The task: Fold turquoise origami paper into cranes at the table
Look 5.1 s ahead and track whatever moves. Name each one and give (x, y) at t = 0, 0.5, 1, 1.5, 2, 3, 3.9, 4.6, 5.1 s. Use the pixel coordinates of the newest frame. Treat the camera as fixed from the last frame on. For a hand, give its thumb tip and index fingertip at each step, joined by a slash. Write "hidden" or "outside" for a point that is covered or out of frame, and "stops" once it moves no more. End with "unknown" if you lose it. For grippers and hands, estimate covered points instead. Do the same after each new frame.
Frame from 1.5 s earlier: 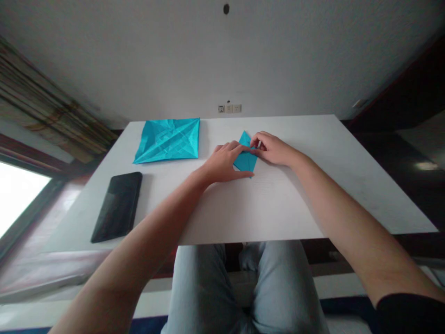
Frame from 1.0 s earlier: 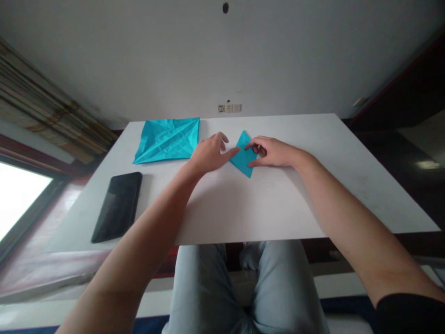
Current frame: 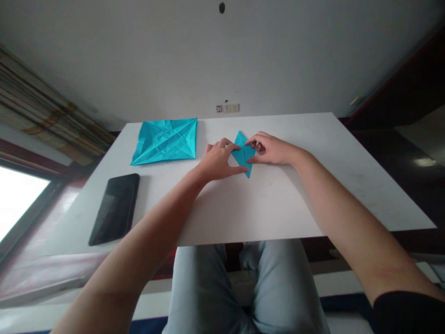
folded turquoise origami paper: (243, 154) (244, 155) (244, 155) (244, 155) (245, 156) (245, 155) (244, 149) (239, 147) (239, 145)
left hand: (246, 169)/(240, 149) (237, 156)/(237, 154) (240, 165)/(242, 156) (242, 164)/(240, 156) (241, 160)/(241, 159) (244, 166)/(245, 154) (237, 156)/(240, 155) (233, 152)/(232, 138) (237, 154)/(237, 150)
right hand: (246, 164)/(245, 148) (246, 156)/(245, 146) (251, 166)/(244, 157) (248, 159)/(246, 156) (254, 157)/(249, 153) (253, 155)/(245, 144) (253, 163)/(248, 154) (245, 150)/(242, 139) (245, 153)/(242, 146)

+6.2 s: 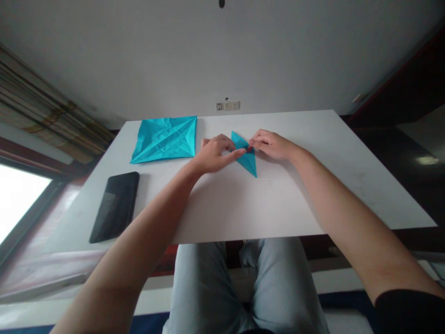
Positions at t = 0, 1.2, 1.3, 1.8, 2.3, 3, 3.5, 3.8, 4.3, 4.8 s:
left hand: (244, 151)/(235, 155) (230, 162)/(236, 159) (231, 165)/(236, 160) (238, 164)/(237, 161) (233, 164)/(236, 160) (232, 150)/(229, 147) (235, 150)/(235, 145) (232, 146)/(231, 146) (240, 149)/(244, 134) (239, 160)/(239, 130)
right hand: (246, 143)/(248, 152) (253, 169)/(246, 158) (254, 171)/(246, 160) (255, 171)/(245, 161) (258, 169)/(248, 159) (247, 150)/(249, 150) (245, 157)/(248, 154) (248, 146)/(249, 147) (245, 151)/(243, 145) (248, 147)/(245, 130)

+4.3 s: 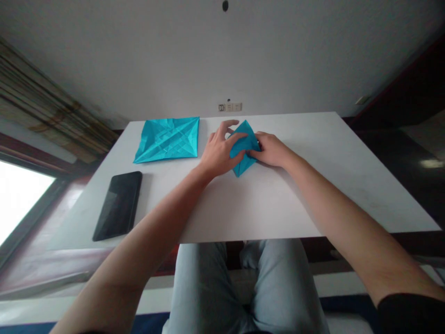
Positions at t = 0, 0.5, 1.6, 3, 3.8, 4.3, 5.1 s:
folded turquoise origami paper: (244, 148) (241, 149) (241, 155) (241, 161) stops
left hand: (242, 151)/(246, 136) (241, 161)/(241, 131) (245, 160)/(242, 127) (243, 172)/(240, 144) (235, 161)/(234, 155) (240, 168)/(236, 155) (238, 161)/(233, 151)
right hand: (247, 153)/(245, 147) (250, 149)/(246, 131) (245, 159)/(246, 152) (247, 166)/(241, 145) (248, 160)/(250, 155) (248, 166)/(249, 155) (247, 170)/(242, 138)

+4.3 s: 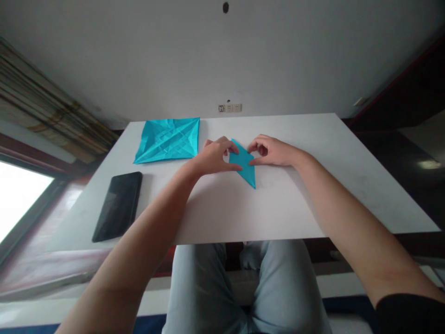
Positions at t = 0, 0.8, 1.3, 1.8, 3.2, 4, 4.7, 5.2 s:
folded turquoise origami paper: (243, 162) (242, 159) (242, 159) (246, 150) (242, 135) (242, 133) (241, 128) (246, 129)
left hand: (241, 169)/(237, 156) (238, 162)/(234, 152) (240, 157)/(239, 146) (245, 149)/(239, 130) (245, 138)/(241, 138) (240, 130)/(234, 120) (243, 134)/(237, 130) (243, 141)/(242, 139)
right hand: (248, 166)/(249, 156) (248, 171)/(242, 138) (245, 168)/(242, 143) (247, 139)/(253, 137) (246, 139)/(249, 134) (252, 135)/(249, 132) (246, 140)/(251, 136) (251, 134)/(259, 131)

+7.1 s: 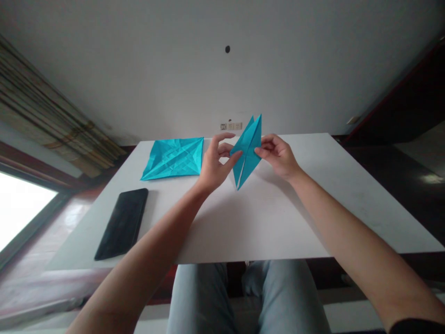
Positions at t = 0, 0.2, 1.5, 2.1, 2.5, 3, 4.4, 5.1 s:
folded turquoise origami paper: (247, 151) (249, 153) (242, 175) (244, 175) (244, 176) (245, 177) (248, 182) (248, 182)
left hand: (243, 153)/(235, 139) (242, 151)/(239, 146) (241, 176)/(241, 176) (240, 177)/(240, 169) (242, 178)/(245, 174) (242, 178)/(242, 173) (244, 183)/(239, 171) (244, 181)/(238, 172)
right hand: (253, 152)/(259, 146) (255, 147)/(260, 138) (243, 177)/(246, 177) (246, 177)/(244, 170) (245, 177)/(246, 168) (245, 168)/(250, 170) (247, 178)/(250, 172) (250, 180)/(252, 177)

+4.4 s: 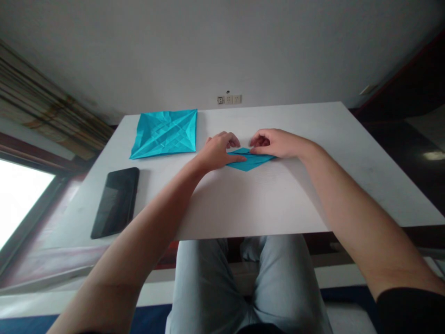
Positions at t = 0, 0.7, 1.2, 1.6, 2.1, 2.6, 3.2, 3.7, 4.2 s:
folded turquoise origami paper: (248, 160) (247, 159) (247, 160) (246, 155) (245, 142) (246, 138) (246, 146) (244, 145) (242, 145)
left hand: (243, 160)/(237, 148) (243, 159)/(236, 148) (244, 160)/(236, 149) (245, 154)/(234, 146) (243, 145)/(237, 142) (237, 143)/(241, 138) (234, 154)/(240, 152) (240, 152)/(239, 155) (239, 151)/(235, 140)
right hand: (246, 155)/(250, 149) (249, 157)/(252, 154) (249, 161)/(258, 158) (248, 151)/(255, 148) (248, 138)/(255, 134) (249, 143)/(252, 141) (252, 152)/(253, 151) (245, 153)/(250, 153) (246, 148)/(242, 143)

